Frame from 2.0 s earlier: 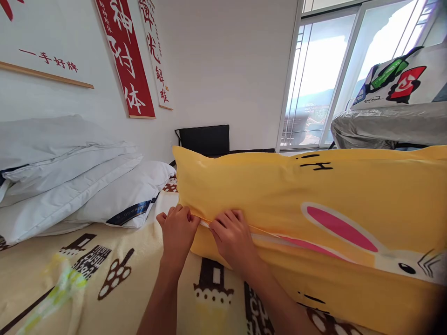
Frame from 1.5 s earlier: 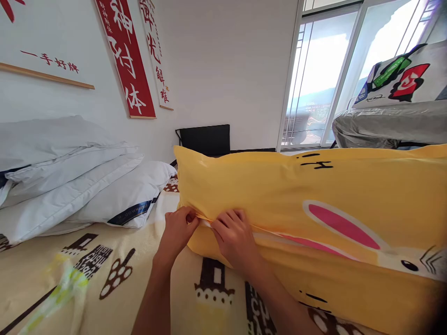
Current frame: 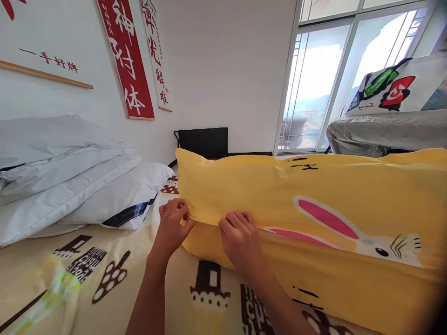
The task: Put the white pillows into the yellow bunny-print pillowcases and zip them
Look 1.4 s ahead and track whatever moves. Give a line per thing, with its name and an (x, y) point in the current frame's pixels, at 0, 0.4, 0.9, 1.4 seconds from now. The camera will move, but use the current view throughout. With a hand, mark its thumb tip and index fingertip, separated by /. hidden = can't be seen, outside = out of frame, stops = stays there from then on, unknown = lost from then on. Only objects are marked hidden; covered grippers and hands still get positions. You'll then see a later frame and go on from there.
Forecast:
pillow in yellow bunny-print pillowcase: (300, 231) (299, 233) (285, 230) (279, 231)
left hand: (185, 217)/(187, 219) (199, 220)/(210, 214) (199, 217)/(206, 216) (205, 223)/(211, 223)
right hand: (227, 222)/(223, 233) (225, 228)/(221, 241) (253, 224)/(246, 225) (392, 252)/(387, 251)

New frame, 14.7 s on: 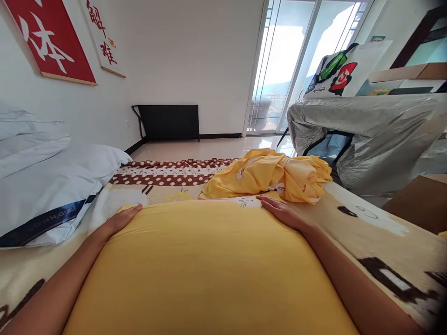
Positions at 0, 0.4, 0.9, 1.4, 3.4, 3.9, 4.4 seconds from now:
pillow in yellow bunny-print pillowcase: (206, 270) (206, 270) (206, 270) (206, 270) (196, 260) (200, 274) (211, 308)
right hand: (261, 201)/(256, 198) (271, 201)/(266, 199) (264, 214)/(256, 205) (256, 301)/(237, 259) outside/(361, 310) unknown

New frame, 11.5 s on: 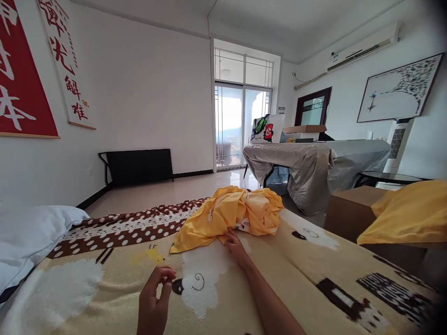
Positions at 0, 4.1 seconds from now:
empty yellow bunny-print pillowcase: (210, 219) (170, 296)
right hand: (225, 243)/(222, 235) (217, 263)/(211, 262)

